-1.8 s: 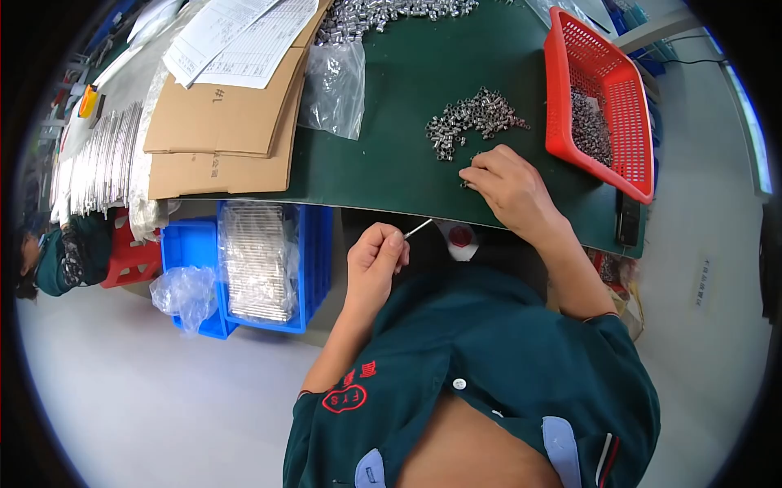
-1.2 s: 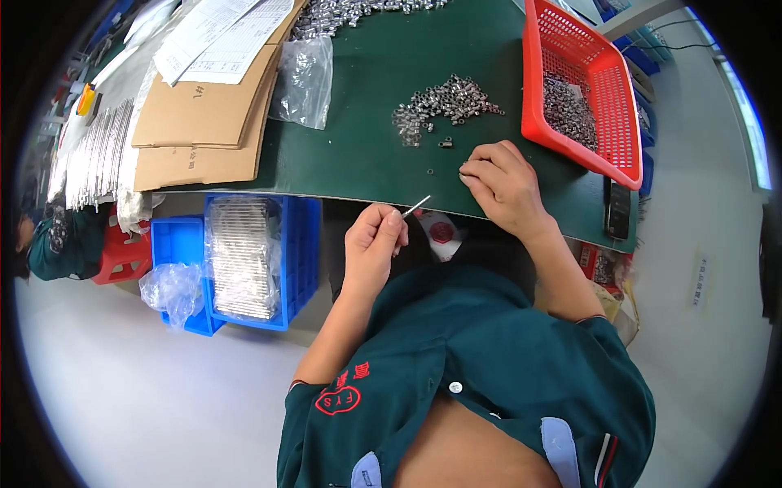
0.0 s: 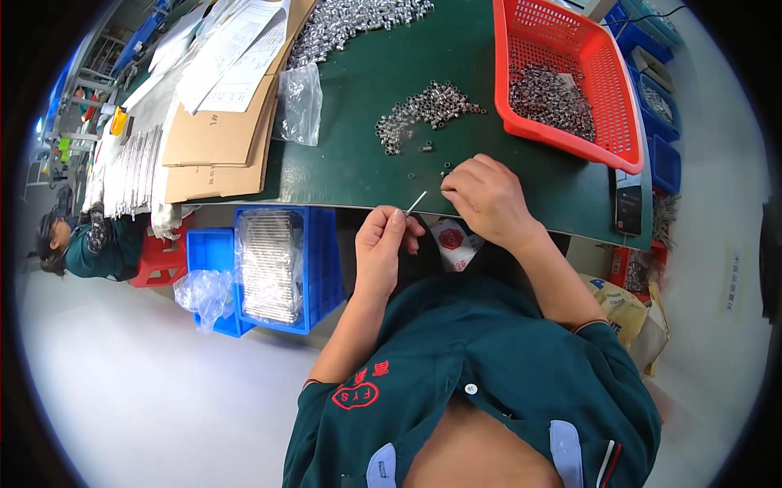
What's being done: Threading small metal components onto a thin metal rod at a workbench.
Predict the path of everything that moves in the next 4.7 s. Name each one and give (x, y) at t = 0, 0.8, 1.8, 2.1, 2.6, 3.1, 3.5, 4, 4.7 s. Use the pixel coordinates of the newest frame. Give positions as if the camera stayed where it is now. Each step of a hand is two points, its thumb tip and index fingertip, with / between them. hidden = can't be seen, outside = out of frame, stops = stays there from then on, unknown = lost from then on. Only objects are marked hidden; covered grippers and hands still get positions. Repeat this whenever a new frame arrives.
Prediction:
thin metal rod: (415, 204) (439, 224) (433, 224) (435, 236) (438, 241) (429, 226) (423, 220) (436, 223) (450, 226)
small metal ring: hidden (450, 174) (450, 174) (450, 174) (450, 174) (450, 174) (448, 175) (452, 213) hidden
left hand: (397, 211)/(406, 218) (420, 228)/(424, 237) (414, 230)/(417, 241) (414, 236)/(417, 249) (418, 239)/(424, 253) (417, 236)/(421, 242) (414, 235)/(421, 239) (426, 237)/(430, 233) (433, 237)/(437, 237)
right hand: (454, 192)/(451, 184) (461, 217)/(456, 208) (452, 225)/(450, 210) (451, 237)/(451, 224) (451, 245)/(443, 234) (475, 190)/(473, 174) (457, 178)/(461, 170) (460, 220)/(458, 209) (457, 235)/(456, 222)

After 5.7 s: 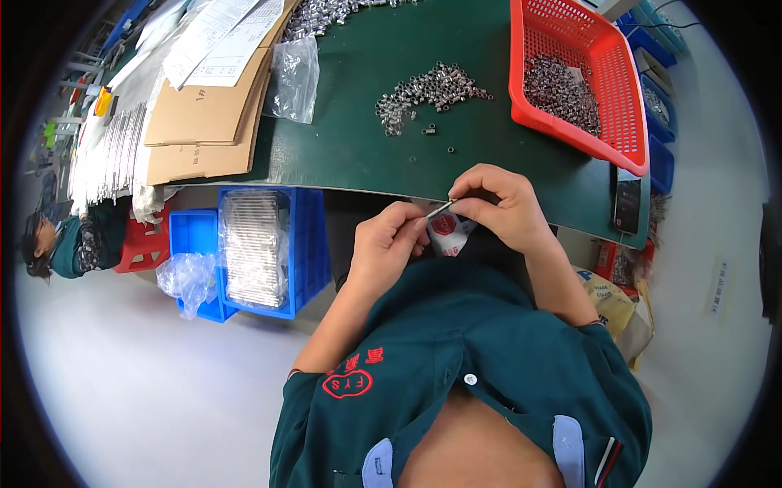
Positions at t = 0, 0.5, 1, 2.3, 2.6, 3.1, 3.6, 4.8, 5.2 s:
thin metal rod: (437, 210) (444, 219) hidden (425, 206) (416, 201) (430, 207) (469, 168) (372, 170) (380, 181)
small metal ring: (451, 150) (451, 150) (451, 150) (451, 150) (447, 158) (443, 196) hidden hidden hidden
right hand: (460, 206)/(460, 195) (450, 228)/(450, 211) (422, 171)/(419, 156) (466, 167)/(464, 150) (457, 163)/(454, 153) (453, 196)/(447, 188) (491, 181)/(494, 154) (459, 151)/(457, 134) (435, 141)/(435, 131)

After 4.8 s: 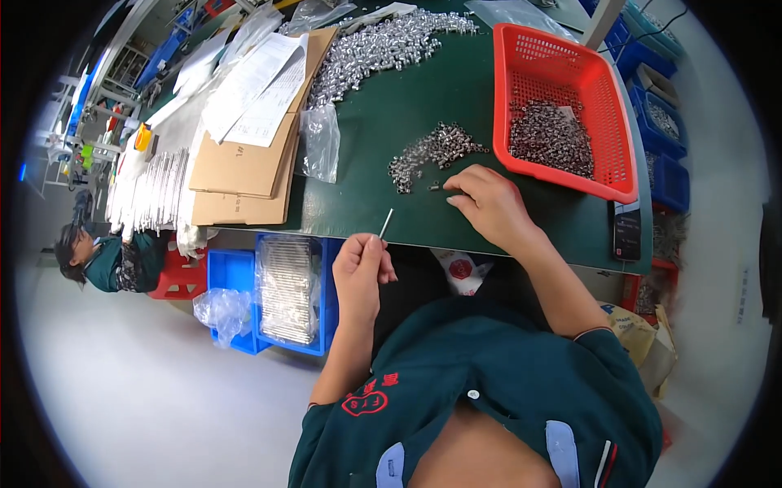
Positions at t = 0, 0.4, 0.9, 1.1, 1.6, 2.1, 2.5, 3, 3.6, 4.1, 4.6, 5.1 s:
thin metal rod: (385, 224) (393, 233) (402, 236) (409, 236) (417, 235) (443, 245) (445, 257) (449, 252) (421, 245) (422, 247) (422, 244) (436, 242)
small metal ring: (435, 187) (431, 191) (450, 202) (450, 203) (453, 204) (453, 236) hidden hidden hidden hidden hidden hidden
left hand: (372, 233)/(381, 241) (381, 247)/(390, 253) (390, 248)/(398, 254) (395, 248)/(403, 254) (404, 246)/(411, 253) (426, 254)/(425, 260) (428, 262)/(424, 262) (429, 257)/(428, 263) (405, 253)/(410, 260) (406, 254)/(410, 262) (407, 252)/(412, 259) (422, 252)/(425, 259)
right hand: (459, 203)/(455, 188) (440, 195)/(439, 187) (457, 205)/(458, 198) (459, 207)/(459, 199) (462, 208)/(460, 201) (466, 238)/(462, 229) (468, 251)/(465, 244) (452, 260)/(440, 241) (443, 192)/(438, 179) (440, 190)/(439, 183) (437, 193)/(438, 188) (449, 233)/(445, 228)

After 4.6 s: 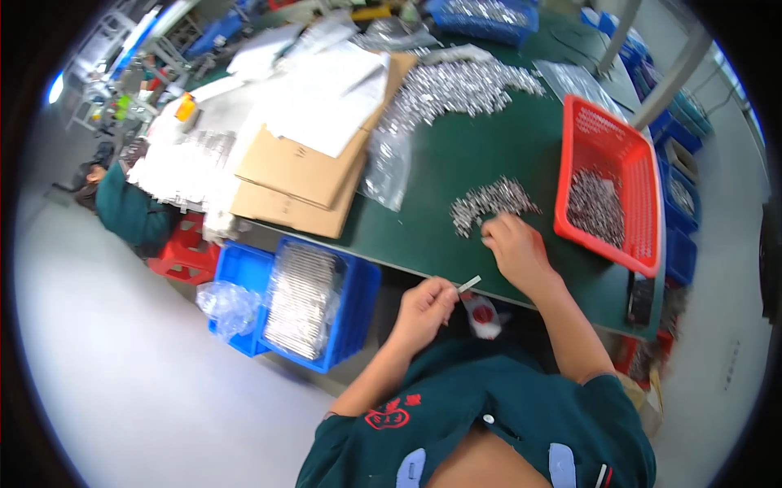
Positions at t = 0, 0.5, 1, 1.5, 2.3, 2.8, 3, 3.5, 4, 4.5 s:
thin metal rod: (467, 285) (480, 285) (490, 297) (475, 293) (439, 286) (442, 285) (443, 285) (463, 290) (465, 290) (493, 268)
left hand: (452, 290)/(455, 298) (466, 293)/(466, 300) (476, 299)/(475, 310) (463, 296)/(464, 304) (427, 292)/(430, 301) (430, 292)/(434, 300) (431, 292)/(434, 301) (449, 295)/(452, 305) (451, 296)/(454, 304) (478, 275)/(479, 283)
right hand: (489, 241)/(491, 236) (495, 279)/(492, 274) (505, 291)/(506, 287) (500, 293)/(497, 280) (478, 227)/(477, 216) (478, 227)/(478, 220) (487, 241)/(488, 237) (508, 266)/(511, 253) (512, 261)/(513, 253) (525, 251)/(525, 247)

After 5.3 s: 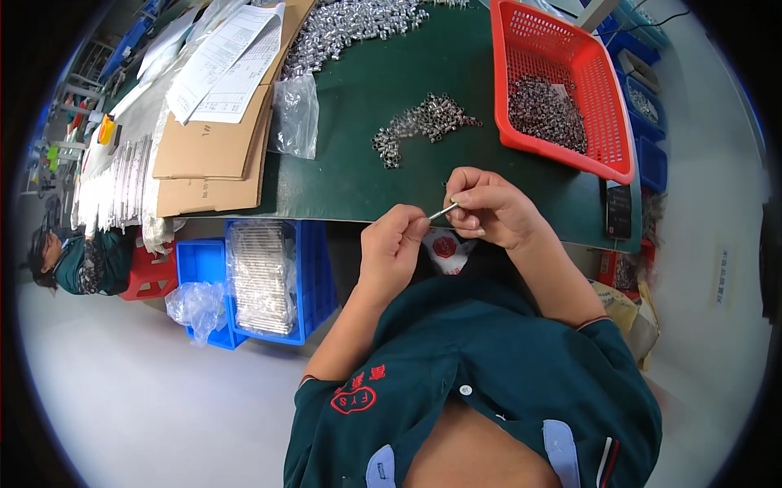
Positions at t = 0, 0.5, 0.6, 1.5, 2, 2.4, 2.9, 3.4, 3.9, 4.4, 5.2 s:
thin metal rod: (441, 212) (435, 203) (435, 201) (436, 201) (436, 225) (434, 222) (433, 224) (432, 222) (428, 218) (435, 226) (418, 216)
left hand: (424, 218)/(421, 222) (418, 213)/(421, 220) (418, 211)/(422, 219) (420, 210)/(425, 222) (422, 228)/(426, 239) (418, 231)/(419, 241) (416, 232)/(415, 241) (413, 229)/(418, 240) (410, 224)/(413, 234) (411, 226)/(416, 242) (399, 220)/(405, 233)
right hand: (460, 197)/(458, 199) (453, 186)/(451, 181) (450, 186)/(450, 177) (452, 188)/(449, 175) (448, 219)/(453, 208) (447, 219)/(449, 207) (448, 220)/(450, 211) (451, 223)/(451, 209) (447, 216)/(447, 204) (444, 230)/(434, 217) (450, 193)/(446, 186)

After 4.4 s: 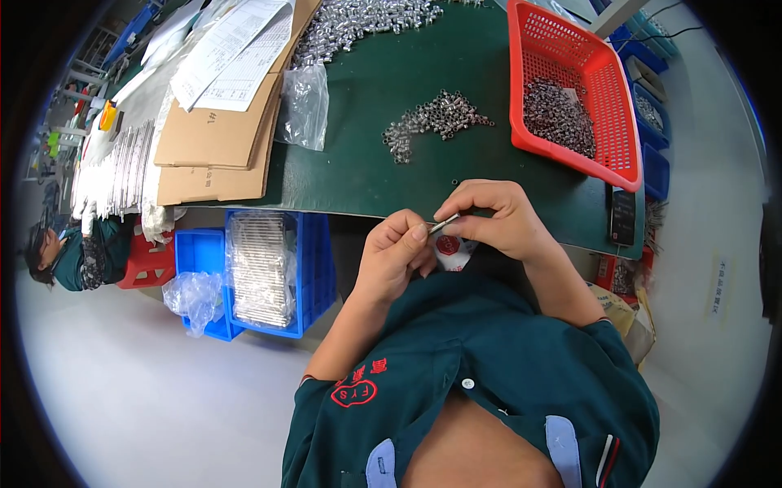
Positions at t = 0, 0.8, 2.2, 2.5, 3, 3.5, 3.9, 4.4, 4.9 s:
thin metal rod: (442, 224) (425, 214) (554, 93) (429, 101) (378, 175) (390, 177) (391, 177) (397, 177) (404, 176)
small pile of metal rings: (435, 120) (435, 120) (435, 120) (435, 120) (435, 120) (426, 124) (416, 132) (417, 140) (420, 144)
left hand: (419, 223)/(423, 240) (406, 217)/(411, 231) (539, 81)/(525, 99) (412, 108)/(414, 123) (366, 188)/(375, 198) (376, 189)/(385, 201) (378, 188)/(386, 200) (382, 189)/(390, 201) (390, 189)/(398, 200)
right hand: (452, 229)/(442, 215) (458, 192)/(454, 185) (592, 116)/(597, 104) (598, 152)/(609, 144) (456, 164)/(456, 149) (439, 138)/(453, 101) (427, 122)/(440, 86) (428, 159)/(426, 125) (436, 175)/(429, 136)

